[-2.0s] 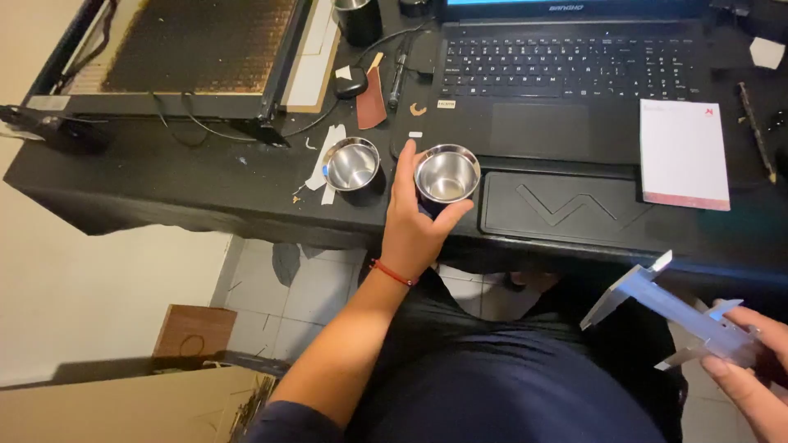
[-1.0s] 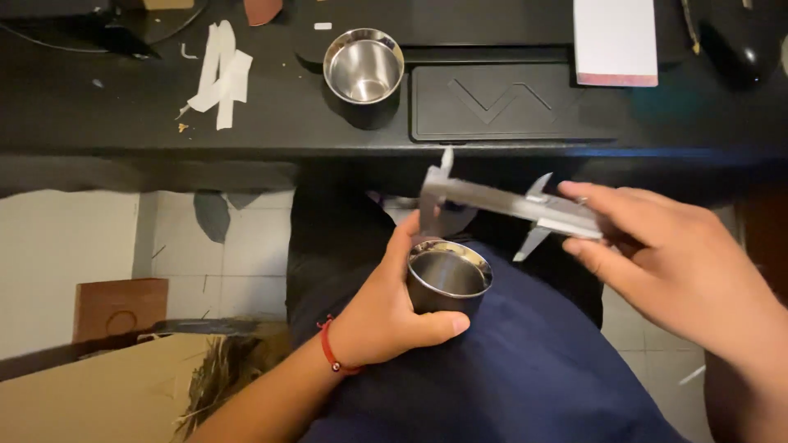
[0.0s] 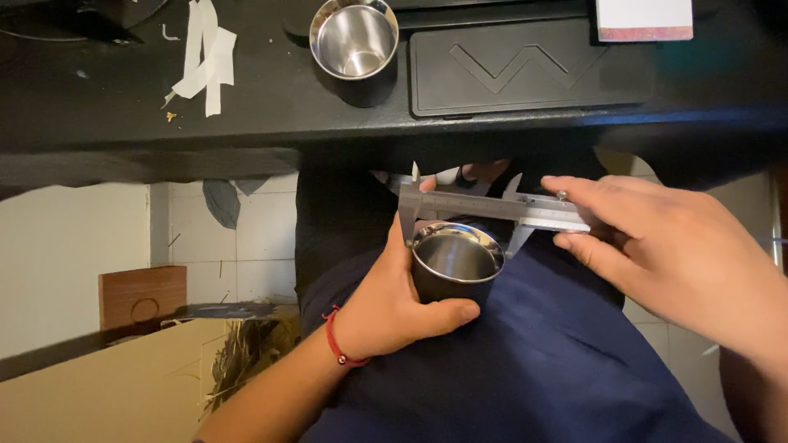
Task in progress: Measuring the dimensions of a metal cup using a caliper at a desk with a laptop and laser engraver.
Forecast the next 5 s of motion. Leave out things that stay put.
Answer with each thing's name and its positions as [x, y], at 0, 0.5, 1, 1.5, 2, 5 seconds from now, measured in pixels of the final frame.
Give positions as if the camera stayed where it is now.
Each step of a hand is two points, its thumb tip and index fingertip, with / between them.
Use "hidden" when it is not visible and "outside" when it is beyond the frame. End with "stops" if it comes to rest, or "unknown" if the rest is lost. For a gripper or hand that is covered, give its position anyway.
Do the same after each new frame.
steel vernier caliper: [505, 209] [497, 223] [497, 224] [492, 224] [490, 223] [669, 127]
black steel cup: [456, 265] [457, 265] [458, 270] [452, 267] [452, 266] [257, 56]
left hand: [476, 310]/[429, 180] [476, 310]/[407, 179] [481, 312]/[409, 186] [478, 302]/[410, 187] [479, 304]/[415, 188] [272, 188]/outside
right hand: [569, 242]/[546, 179] [561, 251]/[538, 196] [559, 247]/[537, 193] [552, 245]/[531, 196] [556, 245]/[534, 193] [681, 180]/[707, 123]

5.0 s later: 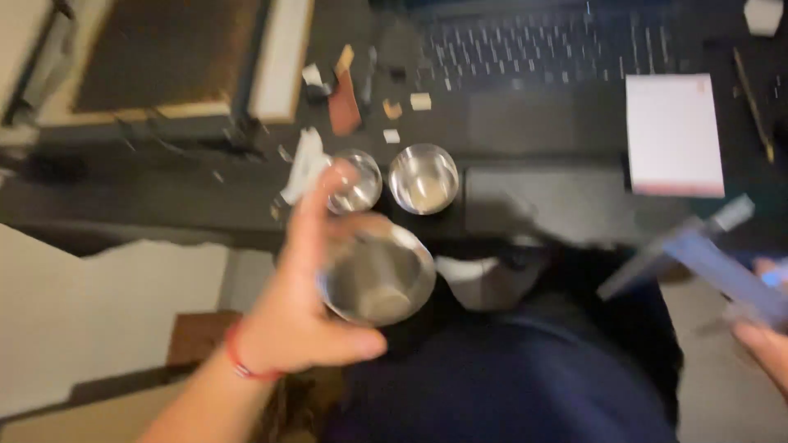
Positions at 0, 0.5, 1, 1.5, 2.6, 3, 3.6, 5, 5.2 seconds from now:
steel vernier caliper: [720, 265] [580, 336] [547, 331] [541, 339] [535, 343] [531, 343] stops
black steel cup: [376, 276] [504, 388] [502, 382] [504, 383] [502, 385] [506, 385] [507, 379] [502, 384] [502, 383]
left hand: [376, 346]/[343, 174] [515, 439]/[477, 299] [512, 428]/[464, 292] [512, 426]/[461, 296] [516, 427]/[458, 294] [522, 427]/[457, 296] [524, 423]/[463, 296] [514, 425]/[463, 298] [515, 426]/[460, 298]
right hand: [737, 319]/[760, 266] [642, 390]/[630, 323] [616, 375]/[595, 313] [605, 378]/[589, 321] [594, 367]/[575, 321] [590, 370]/[573, 322] [583, 363]/[574, 321] [608, 369]/[582, 304] [609, 369]/[584, 307]

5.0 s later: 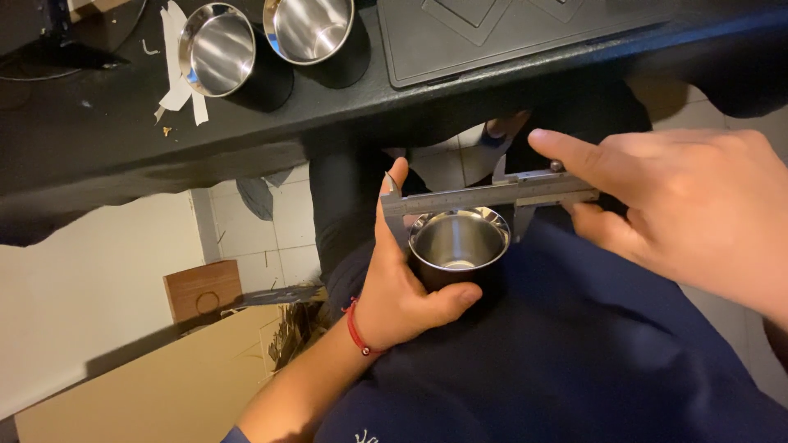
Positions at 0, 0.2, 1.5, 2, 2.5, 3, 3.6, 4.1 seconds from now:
right hand: [585, 204]/[548, 134] [586, 202]/[550, 136] [587, 200]/[554, 143] [591, 204]/[551, 149] [592, 211]/[553, 149] [595, 204]/[553, 151] [560, 203]/[546, 151] [557, 203]/[547, 154]

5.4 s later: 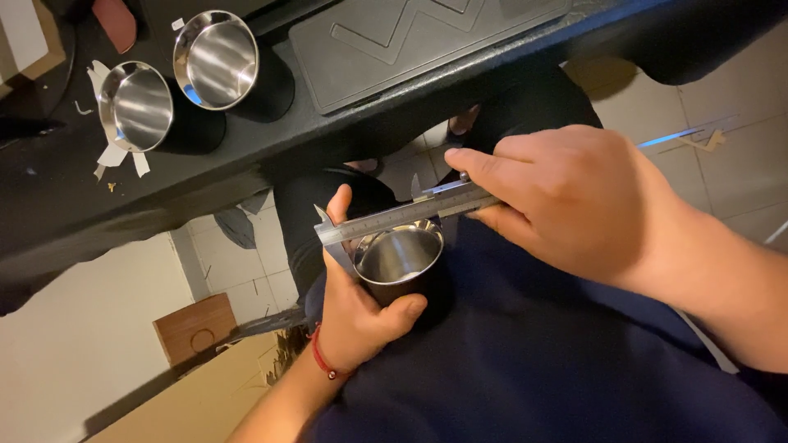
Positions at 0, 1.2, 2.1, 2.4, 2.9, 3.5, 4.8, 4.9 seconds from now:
left hand: [419, 302]/[341, 193] [424, 299]/[350, 189] [425, 299]/[353, 189] [422, 298]/[353, 190] [424, 300]/[356, 189] stops

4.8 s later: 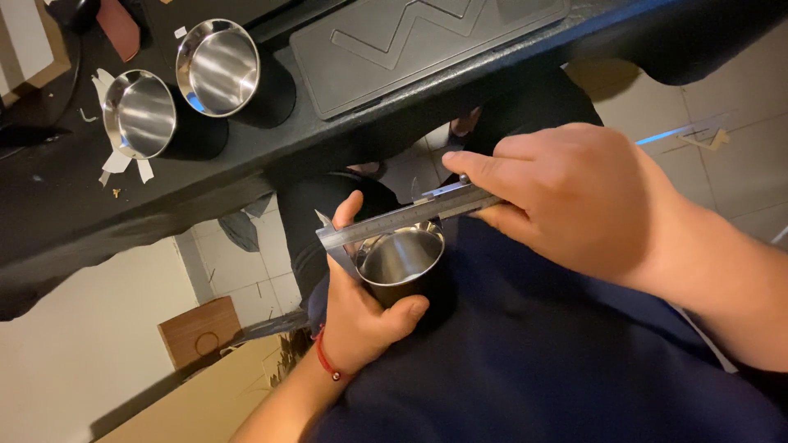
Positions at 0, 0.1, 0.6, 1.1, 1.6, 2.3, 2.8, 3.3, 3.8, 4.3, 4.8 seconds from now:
steel vernier caliper: [412, 214] [413, 214] [423, 210] [429, 219] [427, 222] [421, 222] stops
left hand: [423, 301]/[358, 197] [425, 302]/[360, 197] [421, 302]/[344, 195] [428, 316]/[360, 207] [431, 310]/[368, 206] [433, 314]/[371, 210] stops
right hand: [482, 204]/[456, 164] [481, 205]/[457, 164] [490, 201]/[464, 153] [496, 204]/[465, 162] [505, 216]/[473, 160] [492, 211]/[467, 166] [488, 208]/[463, 164] stops

